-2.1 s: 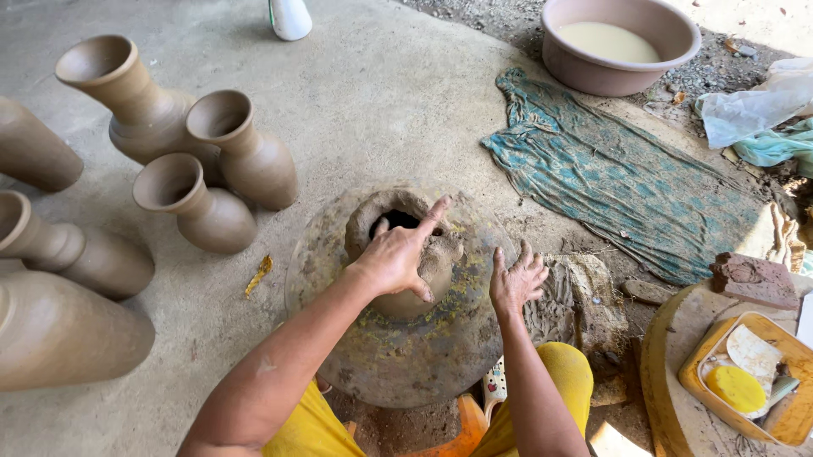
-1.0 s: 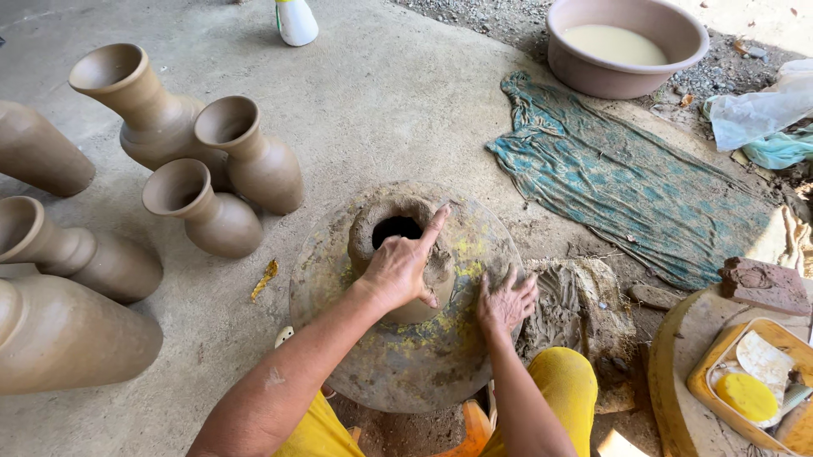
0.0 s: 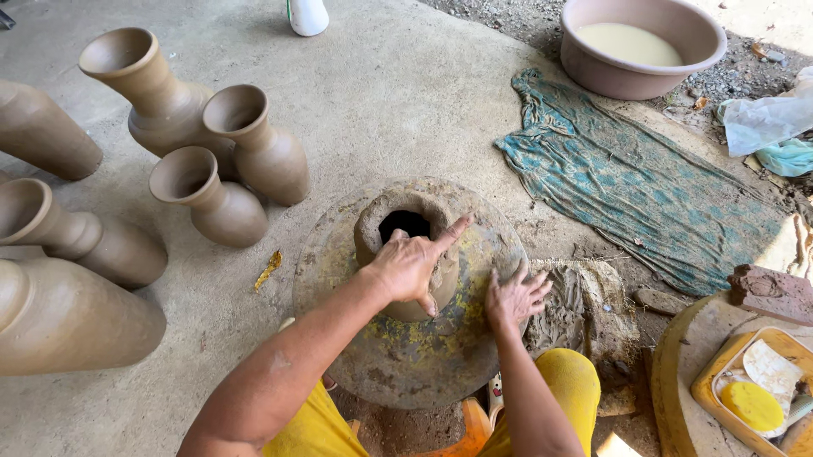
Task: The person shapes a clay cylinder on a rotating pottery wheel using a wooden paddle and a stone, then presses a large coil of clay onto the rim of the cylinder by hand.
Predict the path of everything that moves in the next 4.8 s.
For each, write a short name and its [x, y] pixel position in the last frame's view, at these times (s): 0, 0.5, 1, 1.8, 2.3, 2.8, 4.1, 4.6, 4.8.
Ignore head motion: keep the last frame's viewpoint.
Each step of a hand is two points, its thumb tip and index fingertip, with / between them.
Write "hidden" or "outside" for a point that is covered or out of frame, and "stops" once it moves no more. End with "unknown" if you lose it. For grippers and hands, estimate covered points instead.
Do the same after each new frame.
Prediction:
left hand: [432, 316]/[457, 212] [449, 313]/[456, 204] [463, 293]/[453, 187] [434, 279]/[407, 252] [455, 245]/[429, 241] [422, 293]/[406, 253] [434, 273]/[407, 252] [454, 251]/[424, 247] [460, 267]/[416, 240]
right hand: [493, 269]/[528, 258] [491, 287]/[530, 279] [486, 290]/[526, 283] [463, 249]/[463, 238] [431, 311]/[432, 291] [479, 267]/[480, 264] [481, 242]/[469, 219] [444, 290]/[455, 260] [409, 348]/[418, 346]

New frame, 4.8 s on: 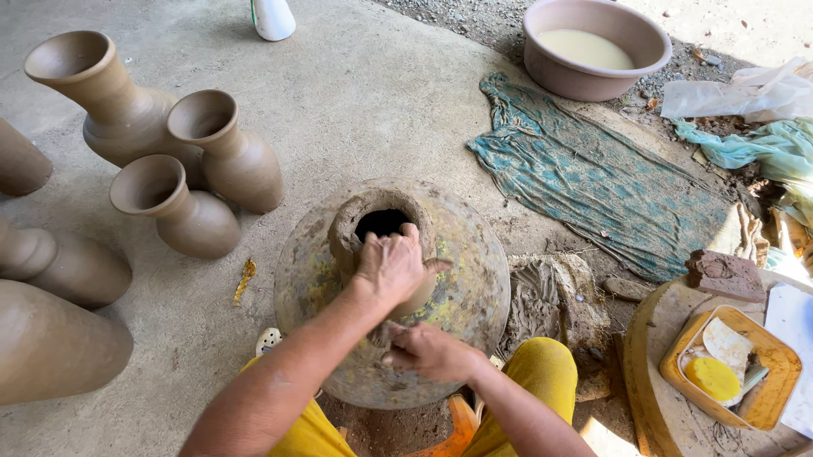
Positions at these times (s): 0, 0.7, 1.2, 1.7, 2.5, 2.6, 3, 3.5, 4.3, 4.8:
hollow clay cylinder: [384, 250] [388, 255] [384, 257] [380, 260] [428, 253] [428, 253] [428, 253] [398, 259] [393, 271] [400, 267]
left hand: [443, 263]/[400, 239] [414, 262]/[390, 257] [421, 249]/[405, 252] [449, 250]/[405, 266] [284, 325]/[278, 310] [295, 328]/[289, 312] [353, 332]/[310, 286] [443, 300]/[352, 256] [414, 313]/[341, 265] [384, 292]/[347, 245]
right hand: [396, 346]/[404, 343] [449, 252]/[443, 219] [420, 300]/[440, 269] [365, 331]/[372, 332] [705, 336]/[709, 318] [764, 342]/[772, 324] [582, 306]/[614, 280] [391, 289]/[376, 261] [426, 284]/[415, 276] [435, 271]/[431, 221]

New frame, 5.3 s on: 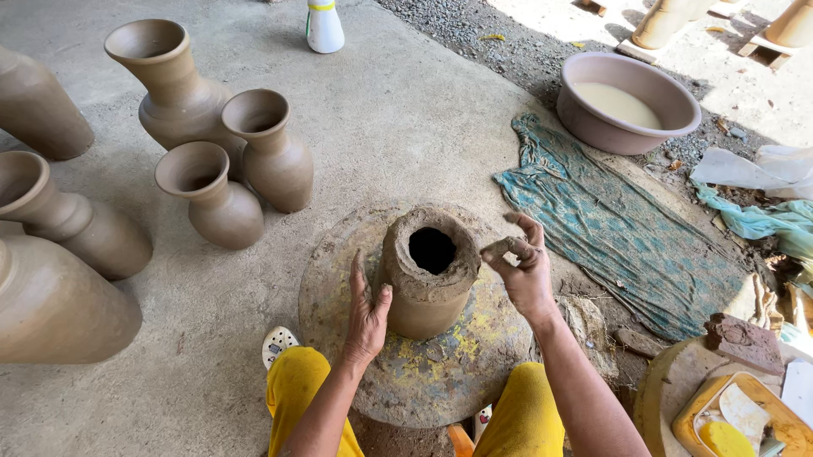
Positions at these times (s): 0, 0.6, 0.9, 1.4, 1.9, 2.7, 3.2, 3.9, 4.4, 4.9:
left hand: [392, 286]/[358, 250] [366, 301]/[330, 267] [354, 307]/[317, 280] [356, 309]/[320, 283] [424, 228]/[405, 177] [424, 219]/[447, 188] [426, 214]/[451, 176] [438, 205]/[478, 174] [441, 205]/[477, 171] [448, 197]/[487, 175]
right hand: [478, 257]/[483, 247] [488, 260]/[511, 215] [476, 286]/[503, 244] [479, 244]/[515, 217] [473, 318]/[499, 295] [444, 369]/[468, 350] [459, 356]/[480, 326] [413, 398]/[426, 364] [437, 388]/[450, 362] [461, 362]/[477, 336]

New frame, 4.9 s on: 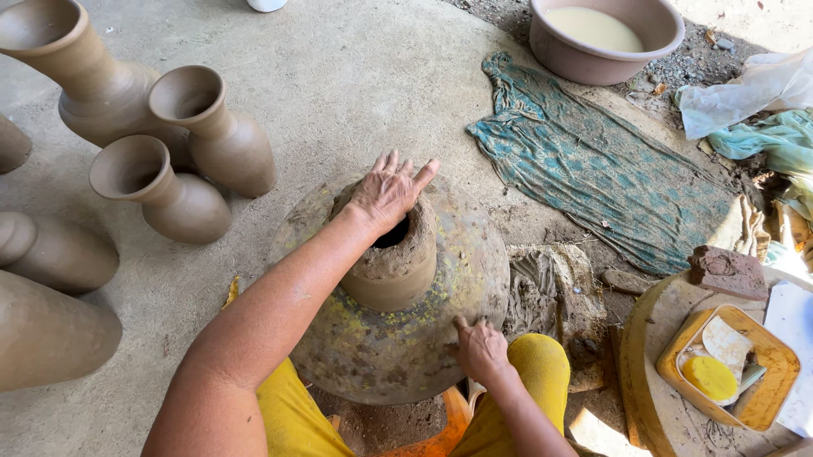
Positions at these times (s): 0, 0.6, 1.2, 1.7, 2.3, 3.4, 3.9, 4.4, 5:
left hand: [403, 175]/[440, 147] [408, 173]/[431, 133] [411, 200]/[453, 165] [403, 207]/[445, 160] [406, 198]/[445, 151] [410, 201]/[453, 172] [399, 212]/[437, 166] [396, 208]/[429, 154] [398, 201]/[428, 152]
right hand: [445, 343]/[459, 314] [444, 354]/[458, 327] [449, 347]/[463, 323] [438, 354]/[450, 325] [422, 385]/[436, 364] [407, 393]/[417, 363] [423, 387]/[434, 357] [413, 392]/[419, 361] [418, 388]/[432, 360]

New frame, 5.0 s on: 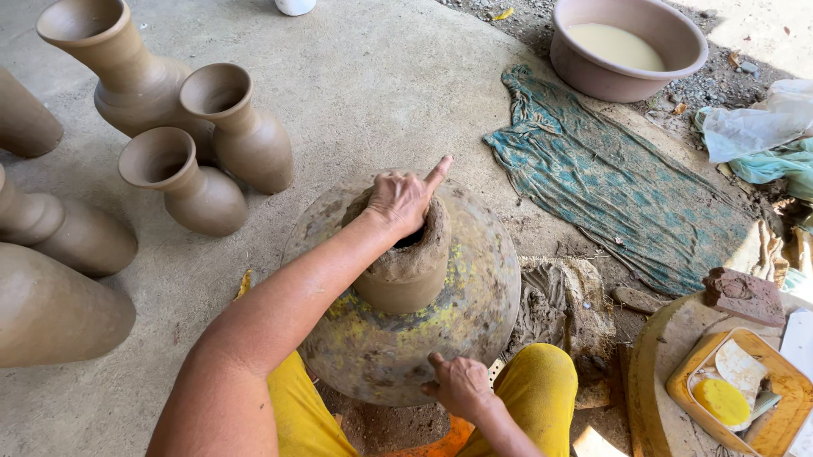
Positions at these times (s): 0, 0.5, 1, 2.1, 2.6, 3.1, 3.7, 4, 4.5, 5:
left hand: [411, 203]/[442, 157] [408, 199]/[433, 148] [412, 187]/[445, 141] [409, 168]/[445, 134] [399, 199]/[413, 131] [312, 187]/[281, 177] [288, 284]/[272, 288] [302, 299]/[292, 311] [432, 420]/[423, 415] [432, 430]/[424, 419]
right hand: [422, 389]/[436, 363] [425, 388]/[433, 353] [439, 378]/[451, 352] [412, 401]/[426, 374] [437, 381]/[444, 348] [480, 324]/[477, 298] [440, 199]/[439, 192] [460, 209]/[461, 201] [463, 222]/[465, 214] [460, 229]/[462, 221]

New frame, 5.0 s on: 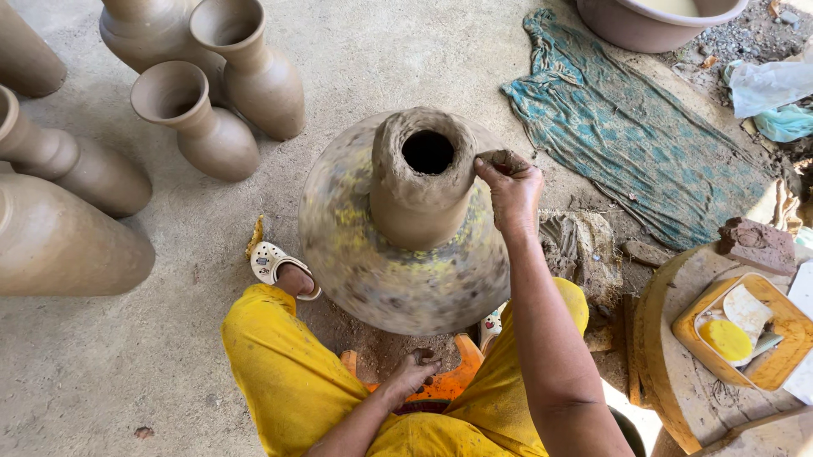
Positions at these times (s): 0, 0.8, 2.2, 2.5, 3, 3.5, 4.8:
left hand: [440, 364]/[431, 357] [432, 357]/[419, 350] [333, 289]/[337, 290] [388, 313]/[405, 321] [451, 365]/[446, 356] [451, 372]/[441, 354] [399, 292]/[369, 271]
right hand: [478, 164]/[480, 155] [475, 174]/[478, 166] [480, 163]/[480, 154] [478, 168]/[479, 159] [473, 200]/[474, 190] [478, 191]/[479, 169] [441, 224]/[469, 193]

